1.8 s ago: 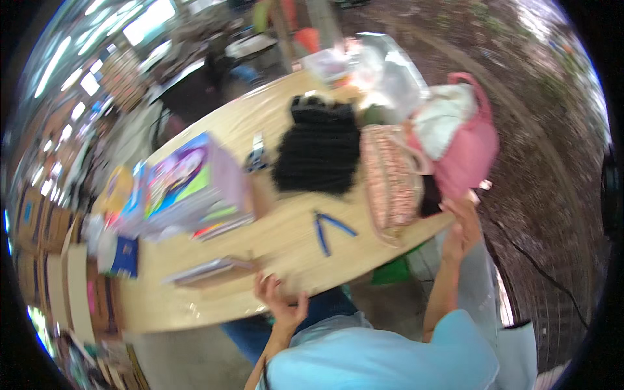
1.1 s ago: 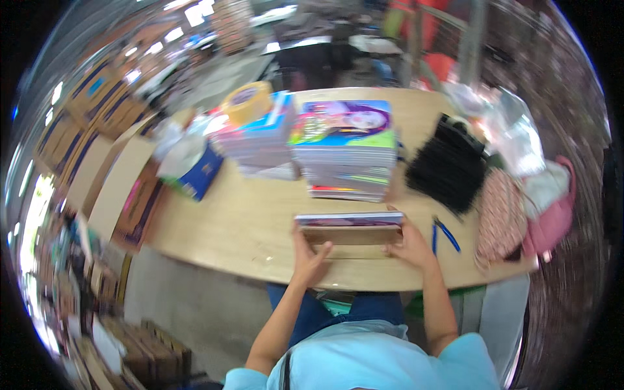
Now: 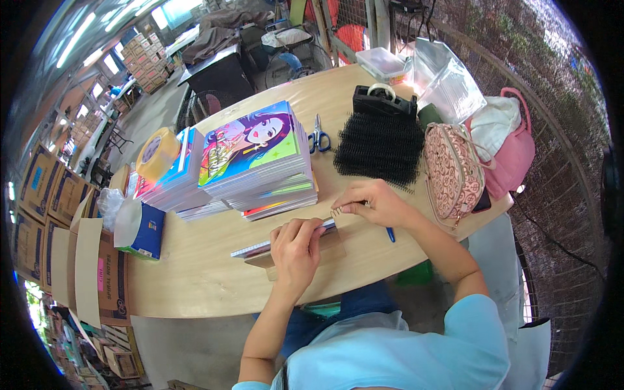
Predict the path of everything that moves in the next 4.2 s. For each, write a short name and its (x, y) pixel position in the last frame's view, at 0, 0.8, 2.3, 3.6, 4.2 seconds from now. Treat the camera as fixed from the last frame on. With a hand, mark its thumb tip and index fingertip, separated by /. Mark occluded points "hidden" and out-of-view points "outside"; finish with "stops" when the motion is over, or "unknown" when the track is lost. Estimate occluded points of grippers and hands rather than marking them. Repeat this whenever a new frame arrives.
notebook with purple illustrated cover: (281, 242) (280, 244) (295, 246) (309, 239) (309, 239)
black spiral binding coil: (353, 207) (353, 224) (383, 215) stops
dark green rubber pad: (429, 116) (429, 116) (420, 114) (371, 259) (386, 259)
left hand: (320, 230)/(319, 223) (322, 233)/(321, 229) (320, 241)/(310, 237) (410, 283)/(364, 222) (406, 278)/(377, 229)
right hand: (343, 211)/(335, 206) (339, 234)/(337, 217) (420, 125)/(418, 103) (399, 300)/(398, 277) (474, 201)/(474, 177)

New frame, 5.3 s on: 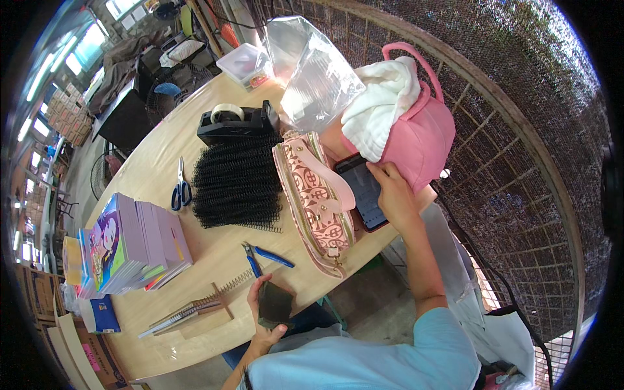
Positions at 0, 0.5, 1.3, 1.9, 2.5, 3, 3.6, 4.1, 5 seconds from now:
right hand: (385, 188)/(370, 166) (382, 189)/(371, 164) (375, 174)/(366, 159) (371, 178)/(365, 162) (380, 198)/(381, 179) (392, 225)/(379, 191) (400, 238)/(380, 212) (399, 235)/(380, 211) (393, 234)/(380, 212)

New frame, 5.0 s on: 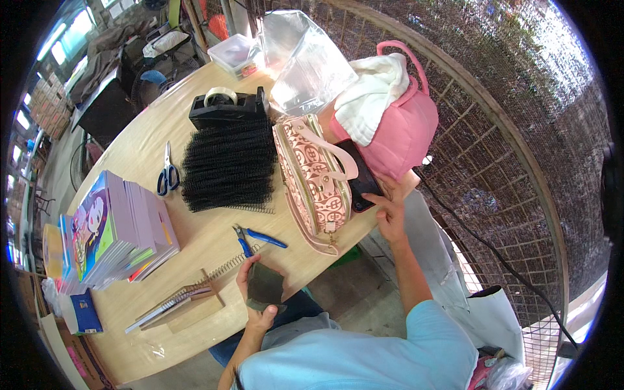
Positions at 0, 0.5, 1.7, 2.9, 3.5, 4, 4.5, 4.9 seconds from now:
right hand: (382, 213)/(367, 196) (391, 218)/(375, 200) (358, 211)/(378, 185) (355, 206)/(373, 181) (356, 205)/(374, 180) (362, 210)/(377, 187) (361, 213)/(373, 193) (360, 219)/(368, 201)

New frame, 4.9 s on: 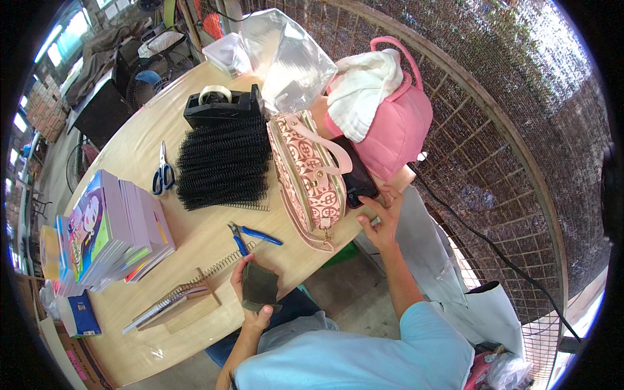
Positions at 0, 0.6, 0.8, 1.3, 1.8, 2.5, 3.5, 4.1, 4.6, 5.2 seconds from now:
dark green rubber pad: (259, 286) (259, 286) (259, 287) (260, 287) (259, 287) (258, 288) (256, 290) (250, 333) (195, 356) (211, 351)
pink patterned handbag: (307, 175) (307, 175) (307, 175) (307, 175) (307, 175) (307, 175) (307, 175) (307, 175) (316, 167) (347, 188)
left hand: (271, 310)/(239, 259) (270, 310)/(239, 259) (271, 310)/(239, 260) (271, 308)/(239, 260) (271, 309)/(238, 260) (272, 310)/(238, 261) (268, 311)/(237, 261) (268, 359)/(218, 300) (212, 376)/(168, 329) (224, 373)/(202, 324)
right hand: (356, 215)/(363, 197) (355, 209)/(366, 191) (356, 210)/(368, 191) (347, 212)/(362, 189) (349, 213)/(364, 191) (356, 212)/(369, 193) (353, 207)/(378, 189) (360, 185)/(383, 162) (328, 193)/(376, 144) (380, 209)/(394, 170)

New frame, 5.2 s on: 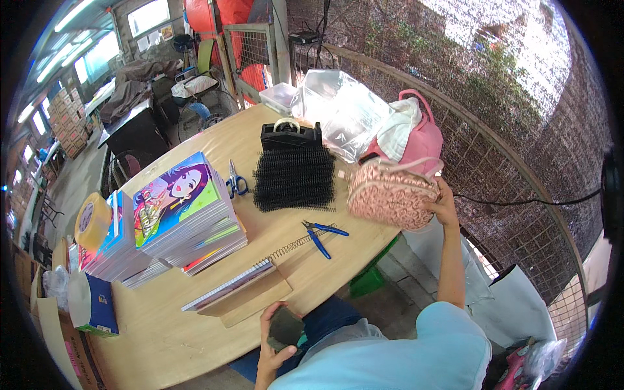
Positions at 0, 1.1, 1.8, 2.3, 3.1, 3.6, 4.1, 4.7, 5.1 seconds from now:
notebook with purple illustrated cover: (228, 289) (228, 289) (228, 289) (230, 289) (234, 284) (238, 284) (240, 283) (249, 283) (260, 280)
black spiral binding coil: (288, 250) (288, 250) (288, 250) (294, 266) (302, 262) (304, 267) (295, 262) (278, 272) (274, 273)
dark green rubber pad: (286, 329) (274, 329) (346, 255) (266, 259) (267, 242) (266, 259) (259, 244) (245, 267) (247, 265)
pink patterned handbag: (392, 195) (379, 195) stops
left hand: (300, 350)/(277, 304) (294, 350)/(261, 303) (296, 336)/(218, 339) (231, 289)/(206, 290) (247, 278)/(207, 279) (249, 278)/(209, 281) (253, 278)/(212, 281) (224, 286)/(205, 280) (223, 288)/(212, 282)
right hand: (417, 206)/(424, 179) (401, 208)/(421, 179) (341, 246)/(341, 219) (268, 271)/(257, 256) (276, 250)/(272, 245) (265, 252)/(264, 246) (252, 257)/(250, 250) (240, 267)/(239, 265) (241, 263)/(239, 258)

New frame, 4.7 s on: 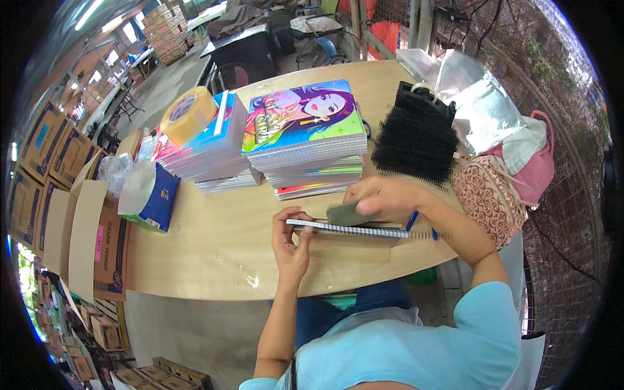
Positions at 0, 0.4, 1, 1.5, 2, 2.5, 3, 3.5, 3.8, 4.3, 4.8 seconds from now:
notebook with purple illustrated cover: (347, 231) (359, 233) (364, 231) (349, 237) (349, 237) (349, 237) (349, 237) (360, 228) (364, 229) (361, 229) (359, 227)
black spiral binding coil: (384, 232) (380, 231) (374, 228) (352, 233) (352, 233) (352, 233) (352, 233) (364, 222) (370, 224) (366, 228) (366, 222)
dark green rubber pad: (351, 214) (352, 212) (335, 206) (377, 202) (377, 202) (377, 202) (377, 202) (377, 202) (377, 202) hidden hidden
blue-handled cutting pliers: (419, 218) (419, 218) (419, 218) (419, 218) hidden hidden hidden (420, 197) (423, 172) (308, 179) (324, 212)
left hand: (317, 225)/(300, 212) (315, 226)/(306, 216) (313, 230)/(293, 206) (297, 238)/(279, 224) (223, 317)/(206, 318) (207, 385)/outside (267, 345)/(244, 342) (317, 229)/(300, 216) (322, 221)/(316, 213) (321, 221)/(309, 202) (323, 221)/(306, 198)
right hand: (350, 212)/(342, 208) (351, 208)/(345, 202) (339, 208)/(344, 204) (412, 212)/(424, 193) (352, 209)/(346, 186) (312, 226)/(300, 209) (418, 195)/(414, 184) (419, 211)/(424, 187) (424, 186)/(423, 163) (334, 204)/(317, 200) (345, 216)/(340, 200)

